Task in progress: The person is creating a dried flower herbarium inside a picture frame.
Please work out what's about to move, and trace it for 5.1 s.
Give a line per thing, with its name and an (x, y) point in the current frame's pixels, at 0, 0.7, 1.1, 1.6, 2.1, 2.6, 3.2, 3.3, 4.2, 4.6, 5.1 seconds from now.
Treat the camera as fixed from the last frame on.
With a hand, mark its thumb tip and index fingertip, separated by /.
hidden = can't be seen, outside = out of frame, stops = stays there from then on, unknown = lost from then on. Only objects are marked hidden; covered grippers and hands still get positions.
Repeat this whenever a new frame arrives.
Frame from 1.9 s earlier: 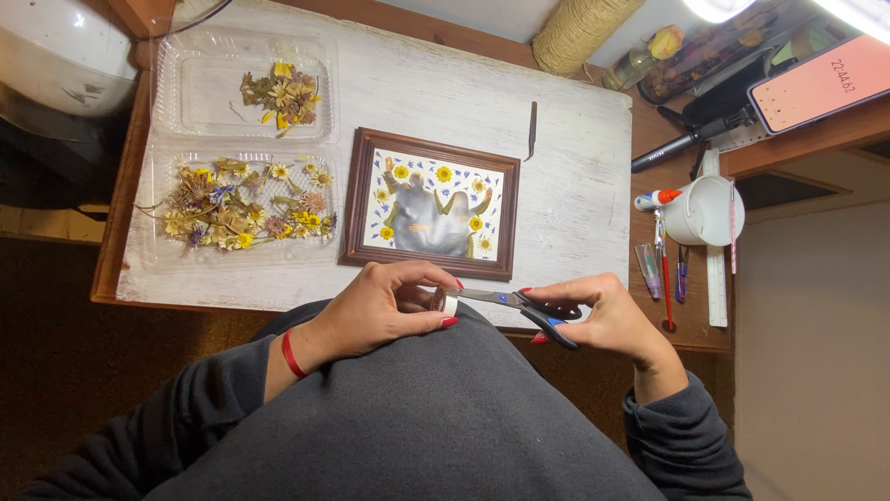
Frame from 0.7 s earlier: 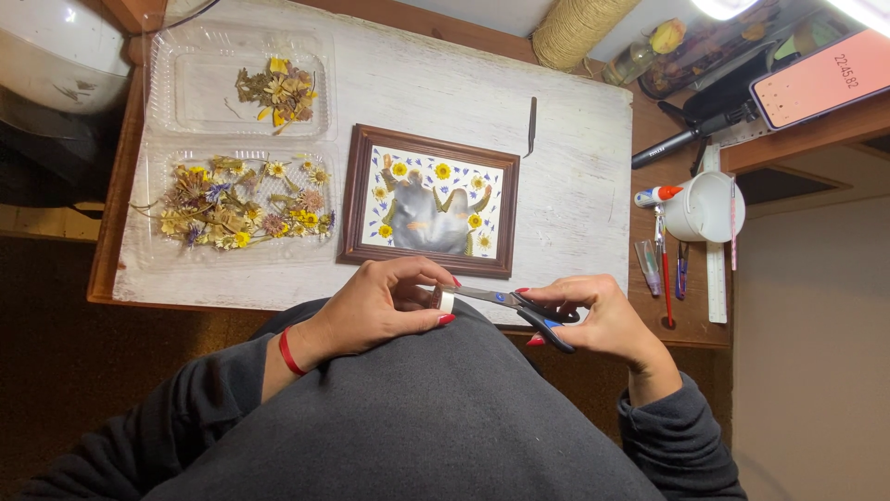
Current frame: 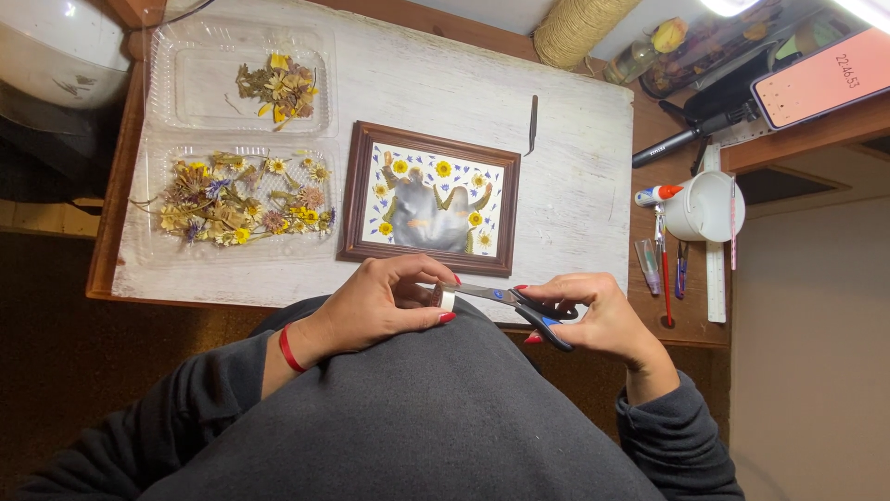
blue and black scissors: (515, 301) (514, 300) (515, 300) (569, 247) (591, 249) (586, 236) (590, 254) stops
small roll of white tape: (444, 298) (443, 299) (442, 296) (405, 180) (398, 135) (392, 93) stops
left hand: (443, 316)/(454, 289) (442, 317)/(455, 289) (441, 316)/(456, 287) (425, 193)/(421, 153) (418, 92)/(432, 64) (459, 149)/(478, 128) (467, 312)/(490, 254) (466, 316)/(488, 259) (452, 307)/(487, 260) (448, 285)/(487, 247) (424, 211)/(450, 189)
right hand: (541, 325)/(524, 289) (540, 326)/(523, 290) (540, 326)/(524, 291) (578, 273)/(597, 244) (593, 271)/(618, 257) (577, 254)/(583, 246) (500, 266)/(477, 255) (503, 268)/(478, 258) (494, 273)/(474, 265) (502, 262)/(488, 258) (569, 182)/(565, 181)

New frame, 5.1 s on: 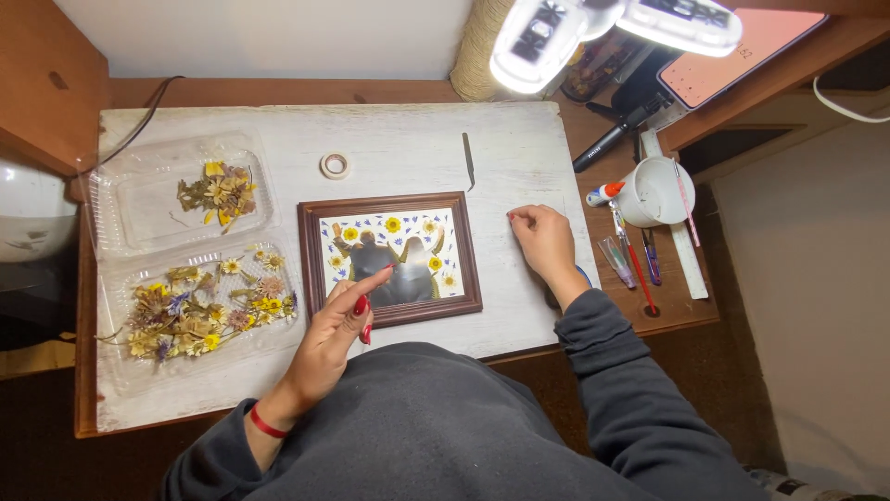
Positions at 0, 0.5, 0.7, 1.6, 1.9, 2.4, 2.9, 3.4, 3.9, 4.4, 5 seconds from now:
curved metal tweezers: (469, 161) (469, 161) (469, 161) (495, 148) (482, 165) (461, 182) (460, 182) (461, 151) (473, 146) (435, 223) (430, 227)
left hand: (366, 303)/(390, 270) (353, 284)/(373, 254) (349, 283)/(370, 251) (348, 282)/(368, 253) (350, 281)/(371, 254) (349, 281)/(370, 254) (347, 281)/(368, 254) (342, 280)/(363, 253) (341, 281)/(362, 252) (306, 267)/(362, 245) (312, 272)/(363, 250)
right hand: (515, 217)/(513, 215) (516, 202)/(520, 205) (493, 188)/(493, 183) (490, 146)/(493, 151) (471, 173)/(490, 153) (450, 193)/(451, 180) (447, 191)/(452, 180) (447, 158)/(452, 151) (454, 157)/(461, 147) (412, 224)/(410, 220) (405, 230)/(403, 225)

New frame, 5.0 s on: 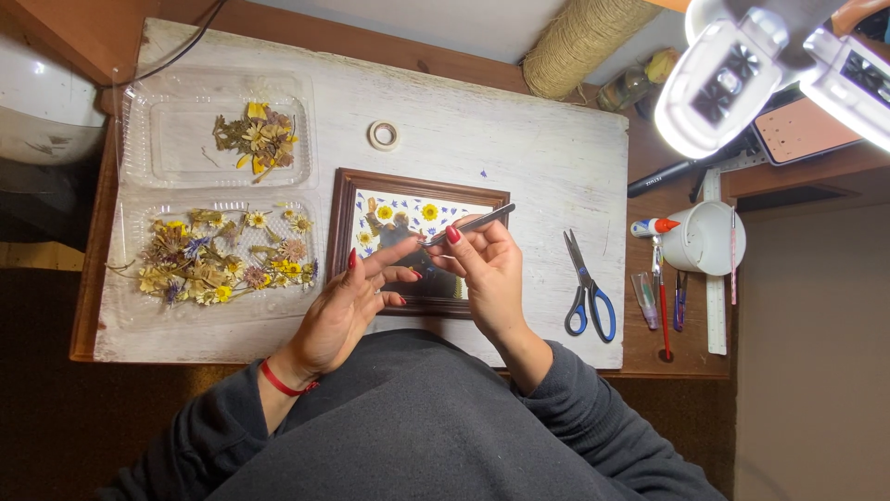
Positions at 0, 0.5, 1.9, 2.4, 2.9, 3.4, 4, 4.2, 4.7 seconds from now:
curved metal tweezers: (470, 225) (477, 227) (483, 224) (482, 224) (512, 182) (504, 181) stops
left hand: (355, 260)/(408, 245) (367, 267)/(416, 247) (376, 257)/(428, 242) (391, 267)/(431, 243) (440, 288)/(445, 254) (462, 262)/(467, 224) (468, 258)/(470, 221) stops
right hand: (456, 232)/(453, 226) (458, 235)/(459, 233) (468, 229)/(462, 224) (471, 230)/(468, 228) (502, 194)/(508, 182) (496, 194)/(500, 192) stops

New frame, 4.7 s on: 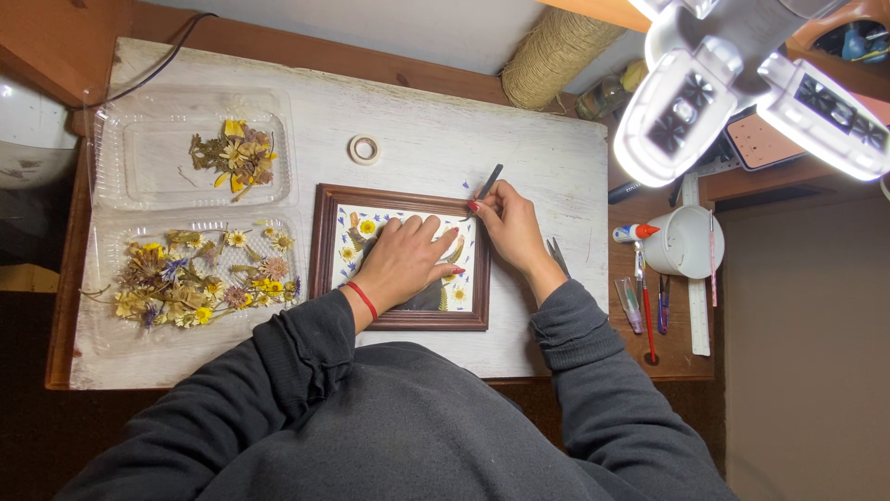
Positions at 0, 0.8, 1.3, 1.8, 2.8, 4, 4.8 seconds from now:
curved metal tweezers: (483, 193) (485, 196) (503, 165) (501, 178) (489, 202) stops
tiny blue dried petal: (464, 184) (464, 184) (466, 186) (467, 201) (458, 228) hidden hidden
left hand: (458, 272)/(454, 230) (458, 272)/(456, 233) (422, 263)/(415, 229) (386, 258)/(379, 225) (446, 272)/(442, 239) (456, 267)/(454, 228) (455, 266)/(453, 229)
right hand: (475, 205)/(484, 206) (478, 207)/(483, 206) (496, 173)/(499, 179) (494, 188)/(495, 189) (480, 213)/(485, 217) stops

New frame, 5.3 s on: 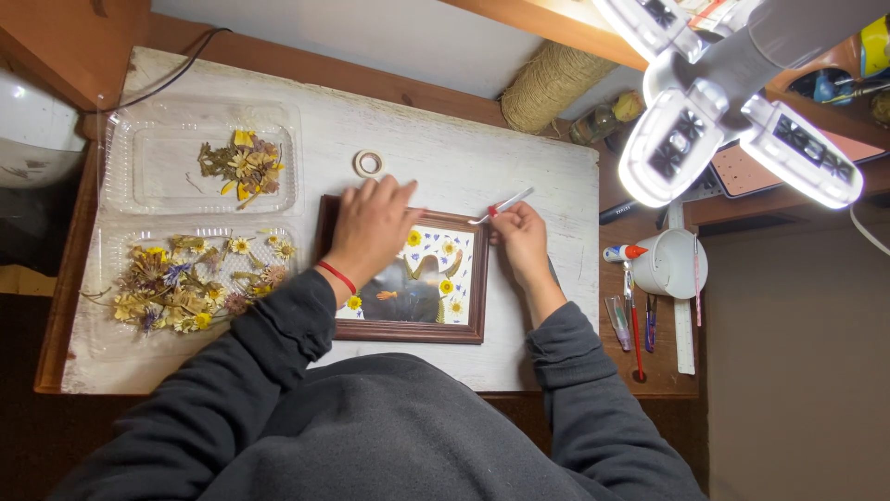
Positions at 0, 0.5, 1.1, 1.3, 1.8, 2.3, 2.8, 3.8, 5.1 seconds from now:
small roll of white tape: (369, 163) (380, 180) (395, 201) (414, 317) (409, 422) (411, 461) (425, 458) (430, 433) (413, 441)
left hand: (423, 219)/(415, 188) (375, 172)/(378, 157) (398, 216)/(387, 216) (398, 327)/(396, 334) (410, 442)/(401, 383) (412, 482)/(421, 428) (429, 478)/(437, 438) (427, 450)/(434, 410) (419, 456)/(421, 421)
right hand: (494, 217)/(492, 216) (503, 196)/(511, 193) (485, 245)/(482, 228) (444, 326)/(436, 292) (418, 439)/(414, 404) (424, 445)/(422, 436) (433, 436)/(434, 428) (441, 419)/(438, 410) (562, 368)/(574, 347)

